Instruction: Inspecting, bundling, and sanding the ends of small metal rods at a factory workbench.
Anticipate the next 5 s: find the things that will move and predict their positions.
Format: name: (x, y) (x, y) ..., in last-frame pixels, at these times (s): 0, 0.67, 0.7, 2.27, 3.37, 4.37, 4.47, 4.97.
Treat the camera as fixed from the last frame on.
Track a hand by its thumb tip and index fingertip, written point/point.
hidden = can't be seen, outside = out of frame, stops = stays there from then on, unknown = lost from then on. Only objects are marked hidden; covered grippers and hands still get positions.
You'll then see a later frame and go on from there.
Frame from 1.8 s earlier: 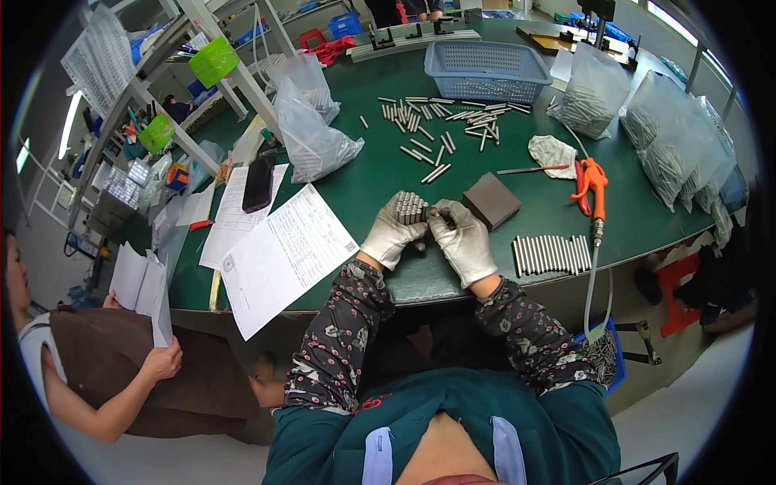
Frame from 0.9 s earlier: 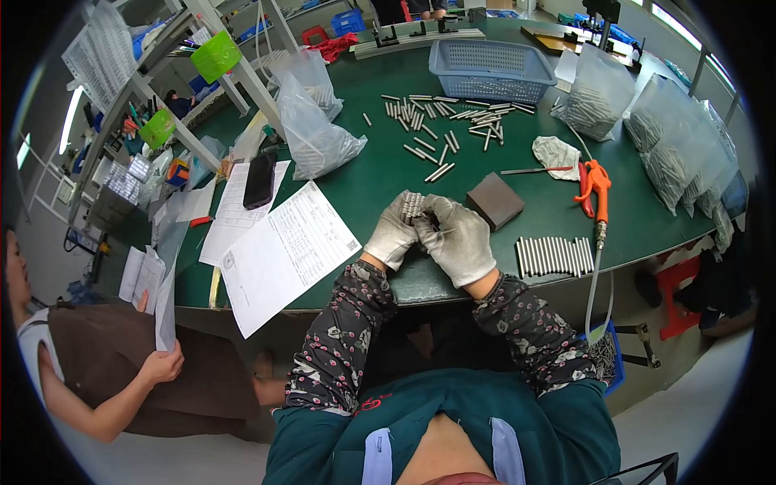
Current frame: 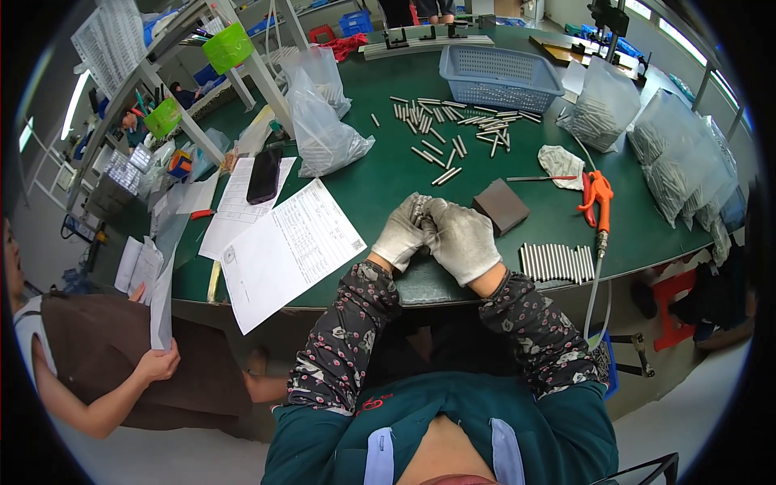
bundle of metal rods: (421, 210) (426, 214) (427, 215) (439, 213) (427, 215) (422, 209) stops
small metal rod: hidden (455, 143) (465, 130) hidden hidden hidden hidden hidden
left hand: (440, 226)/(435, 202) (445, 233)/(435, 205) (444, 234)/(435, 206) (455, 235)/(452, 201) (446, 238)/(436, 213) (439, 232)/(433, 200) stops
right hand: (429, 224)/(434, 214) (470, 135)/(470, 131) (478, 117)/(478, 115) (435, 201)/(426, 198) (477, 90)/(477, 83) (431, 221)/(430, 198) stops

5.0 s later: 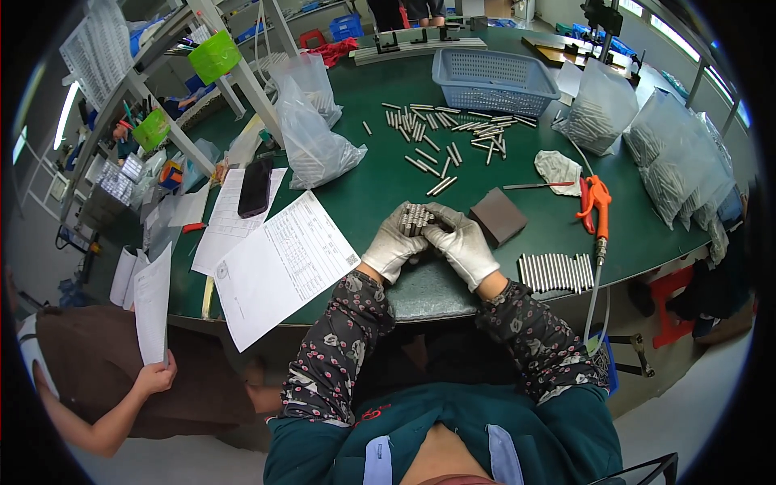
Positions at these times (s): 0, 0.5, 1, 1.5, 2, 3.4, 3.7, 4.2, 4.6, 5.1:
left hand: (434, 242)/(428, 213) (432, 242)/(427, 210) (434, 241)/(428, 212) (435, 245)/(430, 230) (439, 245)/(428, 219) (435, 245)/(427, 215) stops
right hand: (427, 229)/(425, 209) (426, 230)/(423, 209) (427, 230)/(430, 204) (414, 231)/(403, 223) (465, 98)/(465, 93) (419, 234)/(423, 208) stops

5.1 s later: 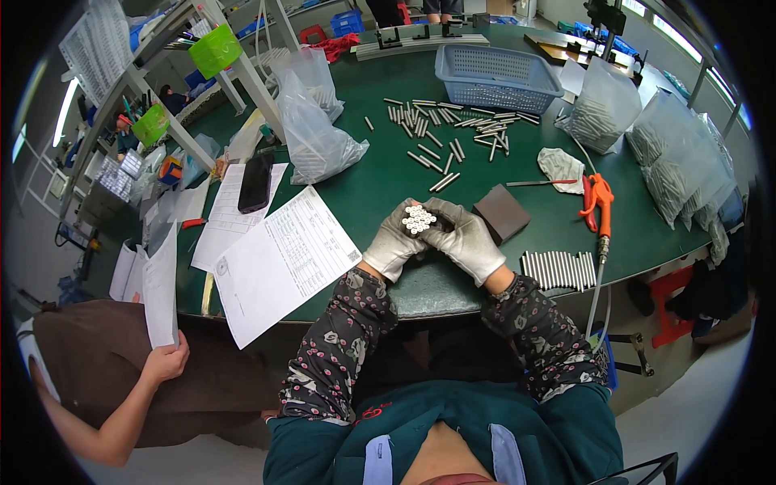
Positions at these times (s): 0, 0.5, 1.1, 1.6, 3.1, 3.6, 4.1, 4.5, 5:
left hand: (438, 242)/(427, 208) (443, 245)/(434, 211) (450, 250)/(438, 213) (449, 246)/(431, 196) (441, 243)/(421, 186) stops

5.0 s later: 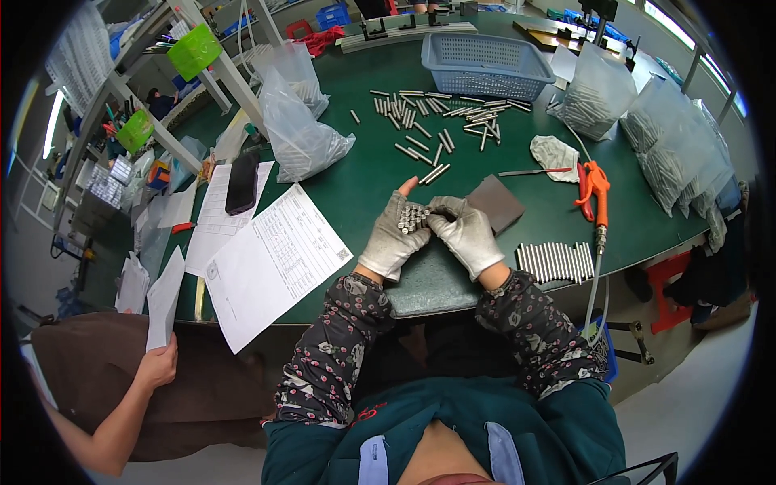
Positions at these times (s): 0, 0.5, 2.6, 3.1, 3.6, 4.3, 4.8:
bundle of metal rods: (413, 218) (412, 218) (449, 223) (452, 223) (426, 221) hidden hidden
left hand: (427, 235)/(415, 181) (428, 235)/(412, 178) (460, 228)/(456, 192) (461, 230)/(456, 192) (437, 227)/(431, 197) (485, 218)/(478, 204) (480, 213)/(478, 204)

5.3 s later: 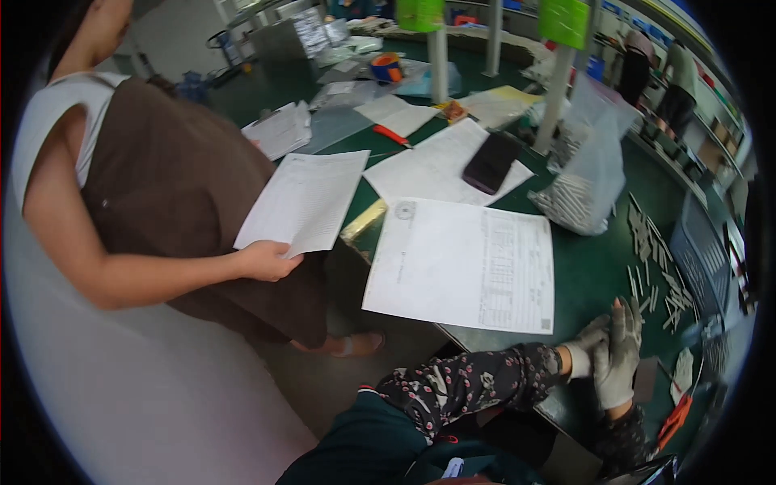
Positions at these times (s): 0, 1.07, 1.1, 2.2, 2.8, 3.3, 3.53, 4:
brown sanding block: (645, 380) (642, 343) (655, 343) (643, 357) (643, 367) stops
left hand: (614, 368)/(612, 366) (592, 351)/(603, 328) (591, 350)/(602, 328) (593, 360)/(605, 339) (594, 358)/(615, 323) (593, 361)/(618, 328) (591, 360)/(616, 329) (594, 364)/(618, 335)
right hand: (599, 343)/(620, 301) (632, 360)/(643, 338) (641, 352)/(650, 335) (616, 370)/(632, 350) (607, 344)/(611, 334) stops

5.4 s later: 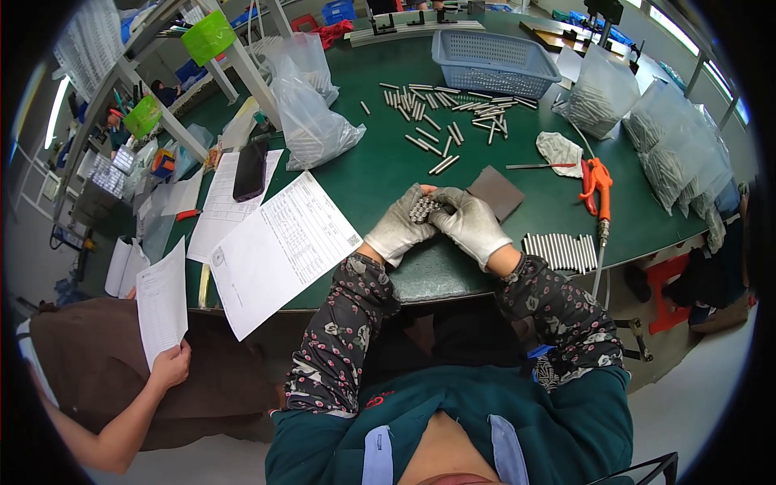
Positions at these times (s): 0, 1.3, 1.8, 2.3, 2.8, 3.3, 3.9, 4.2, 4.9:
brown sanding block: (496, 193) (496, 193) (496, 193) (485, 190) (491, 169) (499, 197) (499, 197) (499, 197) hidden
thin red-handled metal file: (541, 166) (541, 166) (541, 166) (541, 166) (541, 166) (529, 167) (468, 181) (469, 179) (447, 210)
left hand: (443, 234)/(442, 193) (443, 240)/(442, 194) (443, 234)/(440, 193) (442, 237)/(439, 194) (437, 234)/(434, 198) (439, 237)/(435, 200) (445, 234)/(442, 211) (447, 237)/(444, 213) (441, 239)/(437, 214)

